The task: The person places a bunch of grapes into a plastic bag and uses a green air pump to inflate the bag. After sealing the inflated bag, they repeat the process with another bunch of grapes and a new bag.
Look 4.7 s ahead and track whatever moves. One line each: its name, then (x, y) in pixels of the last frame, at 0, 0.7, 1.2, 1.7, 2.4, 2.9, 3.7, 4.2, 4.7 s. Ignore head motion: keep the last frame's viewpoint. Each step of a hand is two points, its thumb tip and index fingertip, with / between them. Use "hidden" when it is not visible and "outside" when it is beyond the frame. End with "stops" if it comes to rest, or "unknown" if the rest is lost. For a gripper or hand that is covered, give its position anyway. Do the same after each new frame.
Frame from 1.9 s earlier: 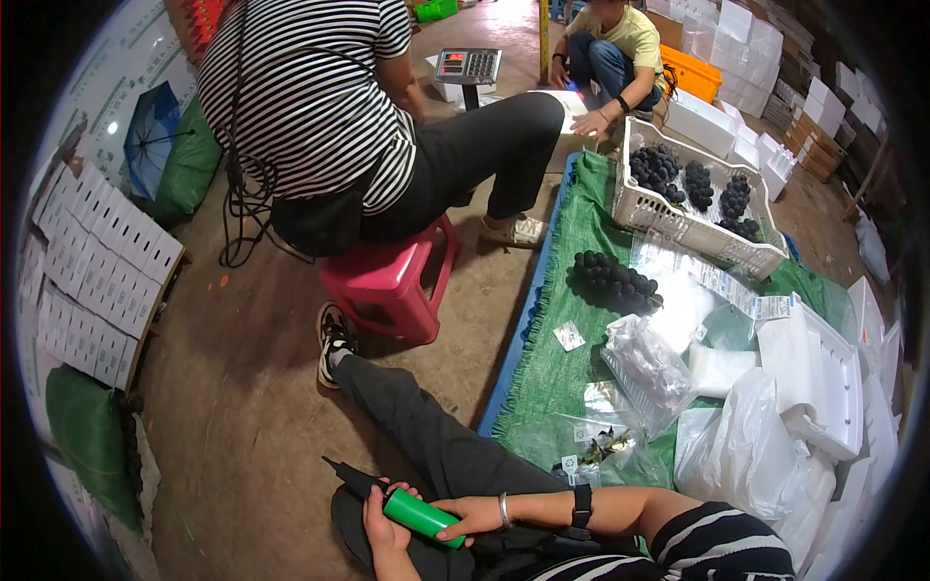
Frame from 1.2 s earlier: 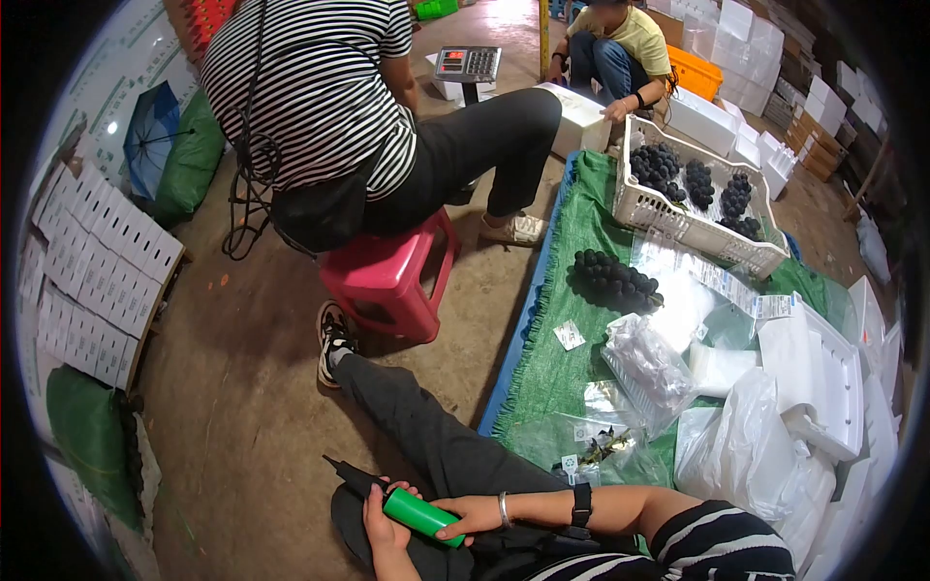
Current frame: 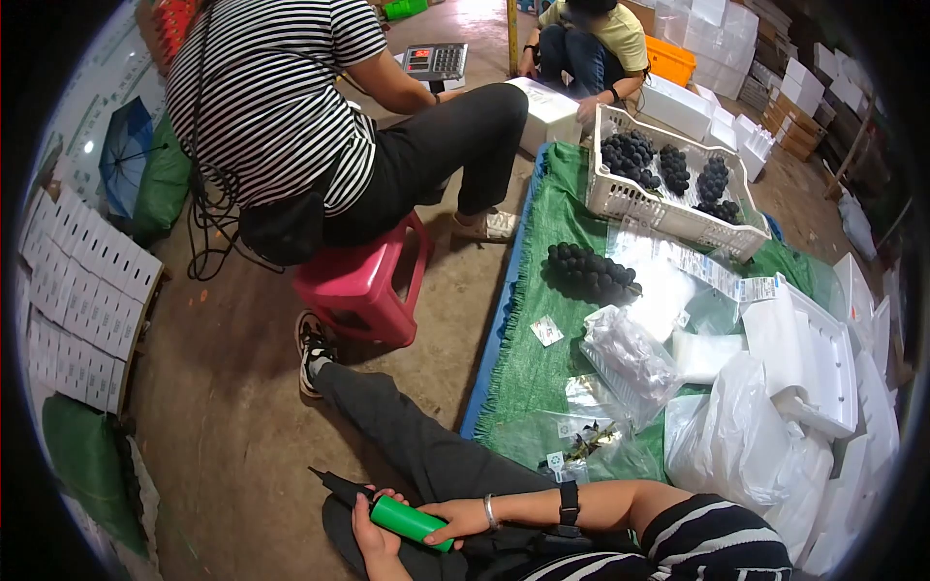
green hand air pump with black nozzle: (391, 514) (398, 511) (398, 510) (401, 508) (375, 498) stops
left hand: (357, 494)/(373, 489) (362, 494)/(383, 490) (362, 495)/(386, 491) (348, 503)/(351, 492) (646, 503)/(652, 500) (698, 513)/(689, 526) (685, 523)/(691, 525) (673, 524)/(669, 527) (669, 521)/(658, 525)
right hand: (426, 542)/(411, 519) (398, 535)/(388, 477) (401, 534)/(385, 480) (386, 519)/(382, 480) (364, 511)/(357, 478) stops

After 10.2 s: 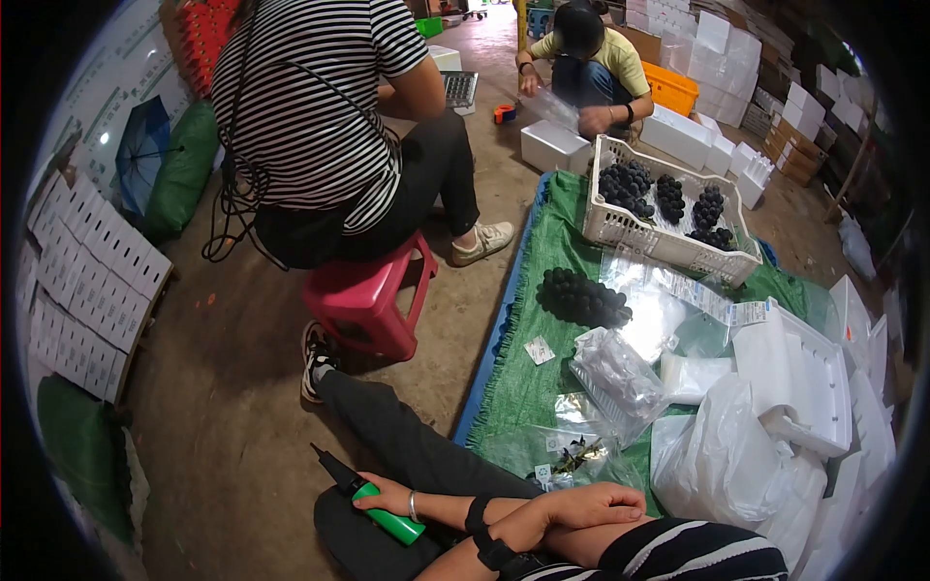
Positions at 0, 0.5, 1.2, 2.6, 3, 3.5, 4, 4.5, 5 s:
green hand air pump with black nozzle: (369, 497) (369, 497) (369, 497) (424, 517) (426, 528) (429, 528) (429, 522) (429, 538) (435, 542)
clear inflatable bag with valve: hidden hidden hidden hidden hidden (699, 299) (515, 222) (457, 480) (435, 493)
left hand: (638, 517)/(636, 521) (638, 517)/(636, 521) (638, 516)/(644, 521) (407, 493)/(419, 489) (414, 509)/(427, 509) (411, 508)/(396, 496) (414, 497)/(382, 471) (418, 511)/(406, 490) (428, 513)/(414, 498)
right hand: (356, 502)/(354, 474) (356, 503)/(354, 476) (356, 502)/(354, 473) (438, 515)/(426, 471) (673, 334)/(680, 325) (703, 312)/(704, 318) (555, 240)/(546, 251) (451, 473)/(458, 482) (419, 525)/(439, 525)

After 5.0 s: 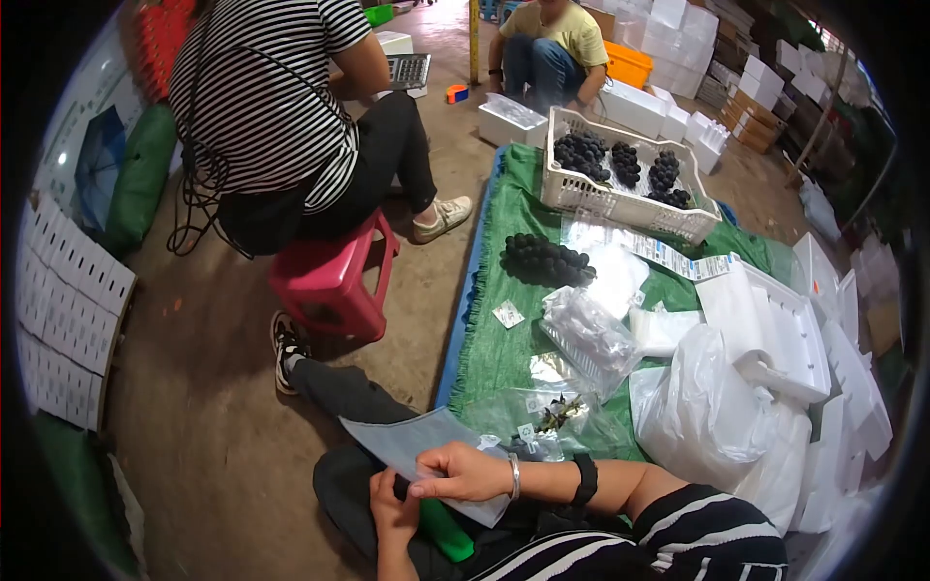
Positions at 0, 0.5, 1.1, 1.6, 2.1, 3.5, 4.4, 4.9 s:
green hand air pump with black nozzle: (432, 516) (427, 535) (500, 393) (478, 389) stops
clear inflatable bag with valve: (426, 456) (457, 459) (639, 324) (505, 425) (408, 439) (391, 443) (391, 430) (401, 419)
bundle of clear ribbed air-cushion bags: (590, 340) (590, 340) (590, 340) (590, 340) (586, 335) (490, 169) (501, 180) (470, 151)
left hand: (420, 485)/(404, 472) (422, 490)/(408, 468) (518, 386)/(506, 354) (480, 391)/(491, 378) (365, 438)/(366, 435) (350, 446)/(349, 437) (351, 442)/(351, 432) (374, 424)/(384, 416)
right hand: (415, 491)/(434, 490) (432, 518)/(452, 505) (699, 285)/(700, 285) (506, 403)/(500, 406) (579, 302)/(572, 296) (531, 139)/(529, 143) (526, 197)/(526, 198) (445, 378)/(433, 356)

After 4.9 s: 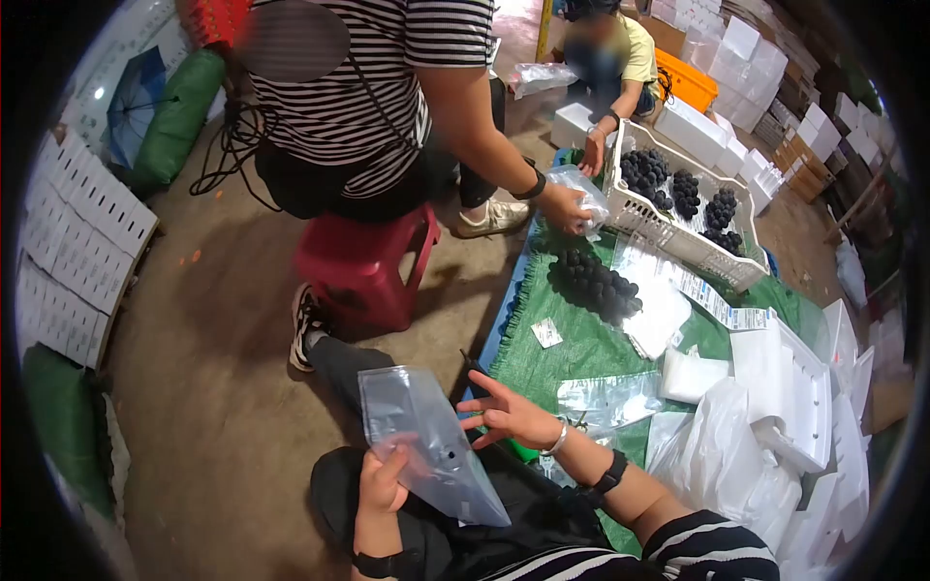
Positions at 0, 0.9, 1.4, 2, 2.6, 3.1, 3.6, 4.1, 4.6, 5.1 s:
clear inflatable bag with valve: (429, 443) (371, 499) (380, 491) (406, 510) (324, 441) (424, 442) (423, 489) (402, 455) (388, 466) (399, 481)
left hand: (400, 446)/(411, 437) (314, 482)/(330, 467) (317, 491)/(332, 460) (427, 522)/(413, 510) (357, 491)/(326, 475) (388, 496)/(384, 482) (398, 536)/(386, 536) (373, 501)/(364, 486) (353, 512)/(344, 490) (390, 540)/(370, 517)
right hand: (485, 411)/(472, 379) (433, 496)/(434, 428) (446, 511)/(439, 500) (430, 549)/(440, 521) (436, 521)/(449, 511) (444, 507)/(428, 494) (531, 236)/(541, 204) (442, 546)/(422, 530) (407, 522)/(394, 505) (549, 454)/(546, 452)

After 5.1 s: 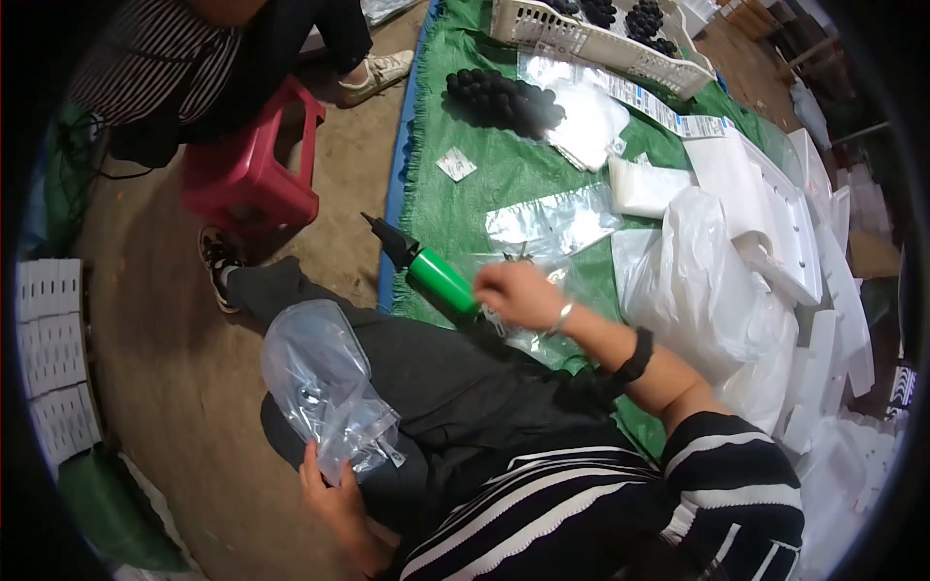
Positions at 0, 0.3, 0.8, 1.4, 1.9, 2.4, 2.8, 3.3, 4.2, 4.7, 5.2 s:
clear inflatable bag with valve: (327, 389) (325, 389) (326, 391) (328, 389) (328, 396) (334, 394) (333, 390) (316, 392) (293, 355) (429, 141) (463, 193)
flat clear plastic bag: (552, 221) (552, 221) (552, 221) (552, 221) (552, 221) (583, 208) (663, 37) (597, 112) (591, 91) (607, 97) (607, 97)
clear bag with grape stem scraps: (523, 322) (513, 290) (510, 284) (526, 274) (560, 298) stops
left hand: (342, 463)/(312, 443) (339, 458)/(307, 436) (343, 460)/(313, 440) (340, 462)/(315, 440) (324, 469)/(306, 456) (334, 470)/(328, 465) (327, 464)/(321, 458) (306, 469)/(298, 462) (280, 423)/(264, 407) (399, 243)/(391, 224) (489, 273)/(465, 245)
right hand: (480, 305)/(478, 302) (516, 319)/(532, 305) (503, 311)/(521, 299) (547, 288)/(562, 252) (597, 270)/(601, 261) (546, 212)/(543, 201) (705, 31)/(704, 34) (618, 134)/(617, 132) (622, 116)/(627, 123) (620, 147)/(627, 150) (576, 118)/(575, 118)

